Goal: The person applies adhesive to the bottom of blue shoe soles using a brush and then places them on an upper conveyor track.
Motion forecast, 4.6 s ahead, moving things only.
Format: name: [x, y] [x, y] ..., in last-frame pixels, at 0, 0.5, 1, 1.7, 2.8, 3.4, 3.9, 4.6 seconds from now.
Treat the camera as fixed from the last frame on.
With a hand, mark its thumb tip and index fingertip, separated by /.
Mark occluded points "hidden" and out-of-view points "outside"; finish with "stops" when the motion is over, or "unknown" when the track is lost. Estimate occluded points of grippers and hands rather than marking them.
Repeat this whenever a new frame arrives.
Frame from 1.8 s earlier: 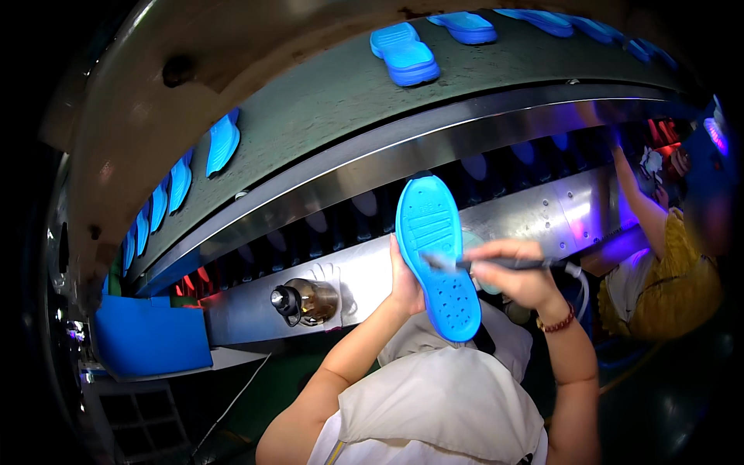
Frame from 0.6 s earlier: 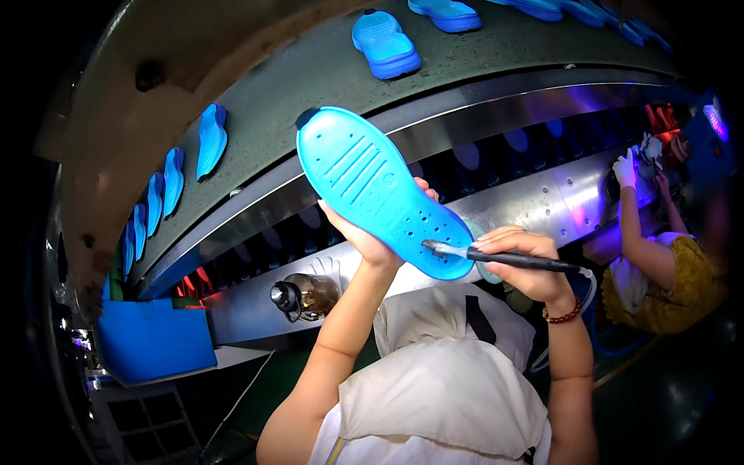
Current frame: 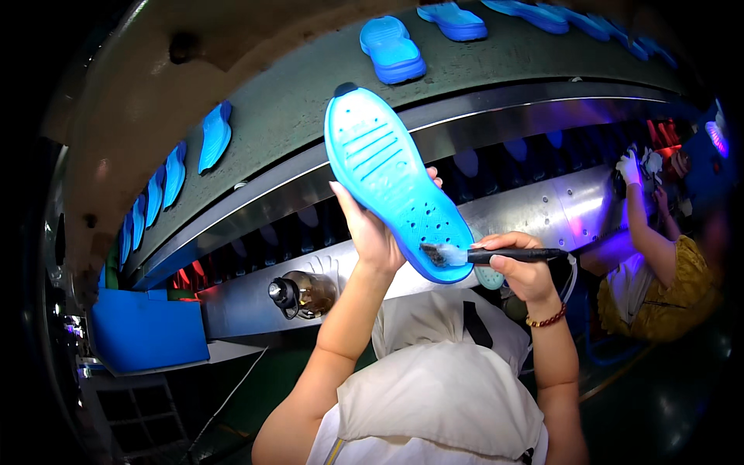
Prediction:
black-handled glue brush: [493, 255] [493, 299] [517, 279] [497, 259] [513, 264] [486, 273] [495, 252] [504, 298]
blue shoe sole: [395, 186] [482, 225] [465, 253] [441, 243] [408, 212] [425, 174] [435, 169] [480, 234]
left hand: [330, 186]/[407, 155] [441, 222]/[469, 217] [440, 234]/[458, 243] [382, 208]/[452, 205] [339, 181]/[406, 160] [368, 210]/[420, 179] [383, 191]/[418, 175] [447, 210]/[470, 221]
right hand: [492, 262]/[486, 248] [475, 307]/[464, 296] [507, 292]/[498, 279] [487, 268]/[482, 254] [502, 275]/[498, 257] [482, 280]/[476, 264] [487, 264]/[487, 245] [488, 296]/[474, 291]

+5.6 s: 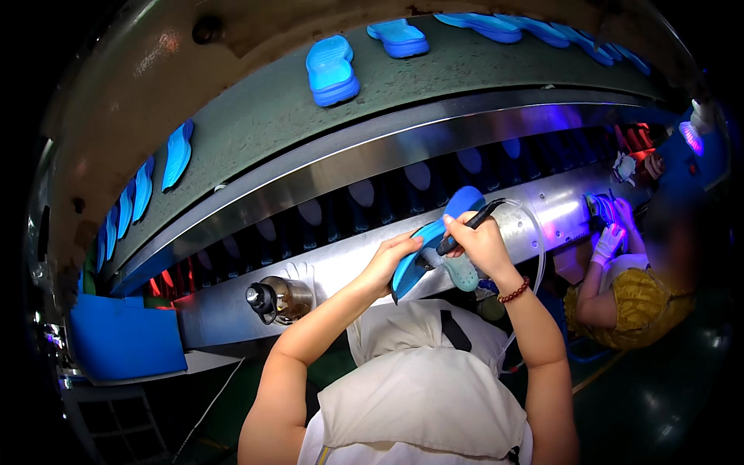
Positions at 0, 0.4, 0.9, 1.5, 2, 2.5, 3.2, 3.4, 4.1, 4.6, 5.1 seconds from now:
black-handled glue brush: [460, 232] [471, 222] [460, 273] [481, 232] [492, 236] [487, 233] [439, 281] [460, 253] [458, 257] [481, 264] [462, 251]
blue shoe sole: [432, 239] [426, 241] [412, 240] [217, 136] stops
blue shoe sole: [331, 70] [331, 70] [331, 70] [331, 70] [312, 125] [376, 236] [395, 236] [409, 248] [389, 214] [374, 200] [416, 168]
left hand: [419, 237]/[429, 236] [405, 234]/[418, 237] [390, 238]/[408, 241] [232, 141]/[262, 124] [328, 144]/[319, 152] [352, 246]/[399, 227] [354, 226]/[406, 214] [361, 226]/[418, 219] [329, 206]/[407, 186] [308, 196]/[382, 166] [362, 215]/[419, 192]
right hand: [447, 220]/[449, 237] [466, 205]/[463, 220] [454, 265]/[443, 269] [493, 235]/[484, 223] [503, 244]/[499, 231] [496, 236]/[488, 224] [430, 282]/[427, 271] [450, 263]/[444, 249] [449, 267]/[441, 254] [469, 280]/[464, 263] [463, 257]/[456, 243]

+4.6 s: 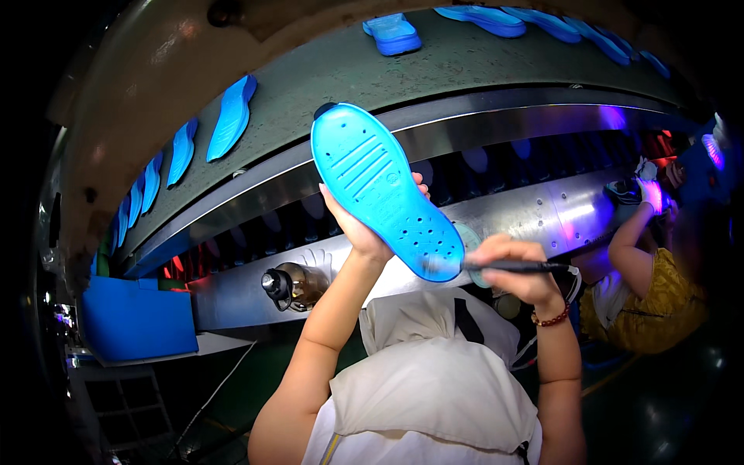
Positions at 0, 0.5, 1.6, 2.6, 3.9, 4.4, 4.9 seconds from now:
black-handled glue brush: [495, 265] [476, 250] [511, 293] [495, 260] [496, 263] [490, 261] [483, 292]
blue shoe sole: [385, 193] [429, 160] [456, 249] [432, 243] [428, 211] [444, 175] [440, 147]
left hand: [319, 187]/[396, 158] [374, 209]/[434, 187] [416, 224]/[432, 239] [375, 200]/[441, 195] [414, 206]/[415, 180] [378, 209]/[448, 186] [359, 182]/[431, 163]
right hand: [482, 281]/[478, 264] [478, 257]/[471, 241] [502, 303]/[490, 296] [483, 268]/[483, 255] [501, 261]/[493, 253] [494, 268]/[492, 251] [473, 292]/[471, 278]

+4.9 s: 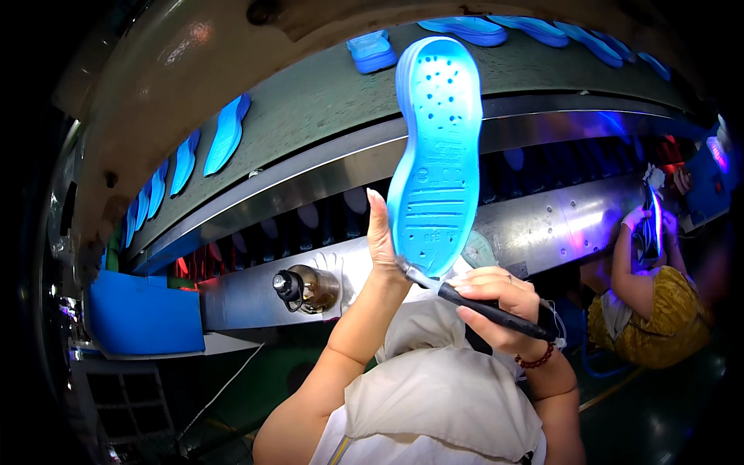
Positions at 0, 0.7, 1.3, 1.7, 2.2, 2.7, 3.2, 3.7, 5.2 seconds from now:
black-handled glue brush: [477, 306] [495, 318] [534, 301] [532, 265] [516, 259] [524, 247] [529, 257] [523, 246] [534, 240]
blue shoe sole: [436, 159] [468, 159] [495, 250] [488, 234] [460, 223] [303, 89] stops
blue shoe sole: [371, 51] [371, 51] [371, 51] [371, 51] [371, 51] [371, 51] [381, 84] [385, 95] [459, 261]
left hand: [357, 194]/[430, 174] [372, 170]/[450, 172] [458, 221]/[479, 238] [436, 212]/[473, 230] [400, 218]/[436, 226] [256, 138]/[310, 115] [365, 63]/[346, 58] [381, 90]/[375, 91] [438, 244]/[455, 247]
right hand: [467, 305]/[465, 292] [476, 331]/[469, 316] [521, 301]/[506, 295] [521, 284]/[510, 271] [514, 259]/[507, 254] [543, 239]/[529, 237] [543, 246]/[530, 248] [538, 234]/[526, 238] [544, 251]/[538, 232]

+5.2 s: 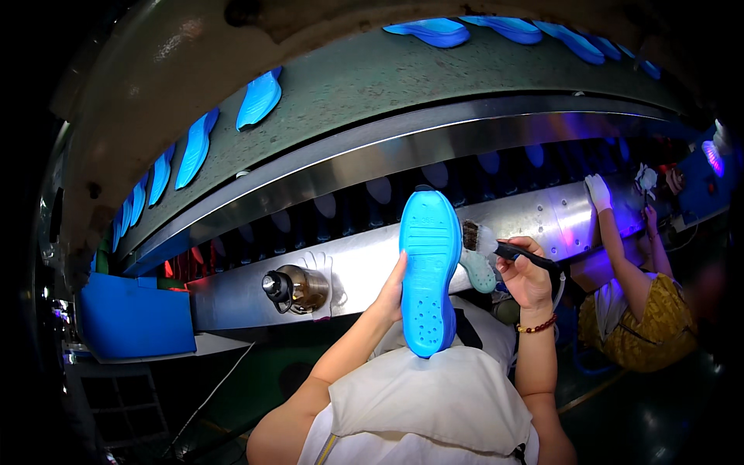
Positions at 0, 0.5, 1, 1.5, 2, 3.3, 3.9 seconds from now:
black-handled glue brush: [509, 250] [481, 251] [473, 222] [477, 275] [476, 273] [487, 253] [493, 282]
blue shoe sole: [428, 272] [422, 250] [442, 259] [421, 252] [433, 245] [432, 167] [481, 196]
left hand: [409, 253]/[431, 253] [368, 233]/[429, 225] [383, 231]/[442, 220] [366, 217]/[427, 214] [365, 205]/[445, 199] [356, 219]/[443, 173] [409, 216]/[443, 212]
right hand: [520, 262]/[514, 242] [486, 255]/[480, 240] [463, 221]/[459, 213] [463, 283]/[459, 270] [465, 282]/[458, 268] [489, 259]/[482, 243] [475, 296]/[464, 282]

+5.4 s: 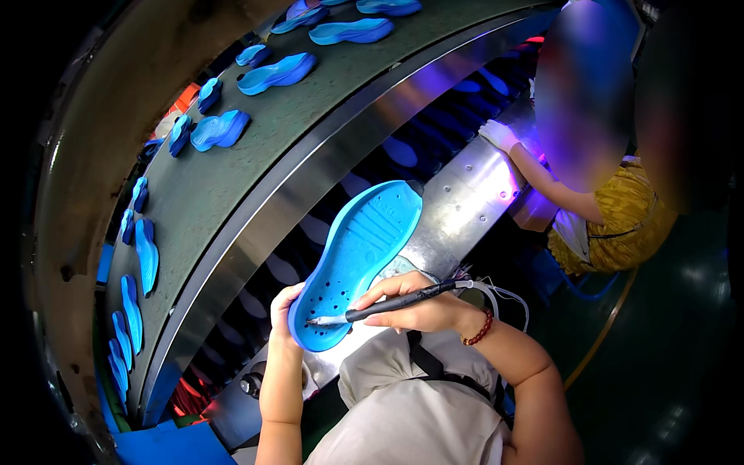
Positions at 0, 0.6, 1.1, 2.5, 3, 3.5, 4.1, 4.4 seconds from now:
black-handled glue brush: [381, 307] [395, 298] [426, 320] [411, 263] [396, 297] [424, 295] [426, 296] [394, 265]
blue shoe sole: [351, 263] [375, 250] [370, 289] [368, 288] [340, 282] [315, 276] [301, 260] [286, 237]
left hand: [300, 286]/[328, 281] [311, 264]/[343, 262] [321, 282]/[348, 285] [308, 267]/[363, 240] [278, 273]/[331, 233] [257, 271]/[305, 231] [235, 259]/[290, 209] [261, 283]/[304, 227]
right hand: [371, 322]/[358, 310] [384, 315]/[371, 301] [414, 334]/[396, 327] [398, 269]/[392, 261] [382, 305]/[377, 295] [405, 321]/[393, 311] [422, 312]/[408, 302] [393, 274]/[383, 264]

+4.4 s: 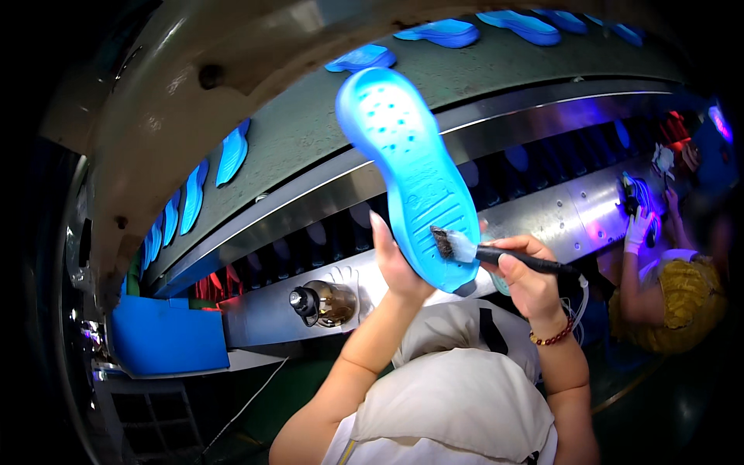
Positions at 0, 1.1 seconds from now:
black-handled glue brush: [502, 256] [487, 292]
blue shoe sole: [412, 181] [461, 201]
left hand: [367, 214]/[430, 180] [399, 203]/[436, 202]
right hand: [498, 264]/[492, 250] [478, 305]/[469, 291]

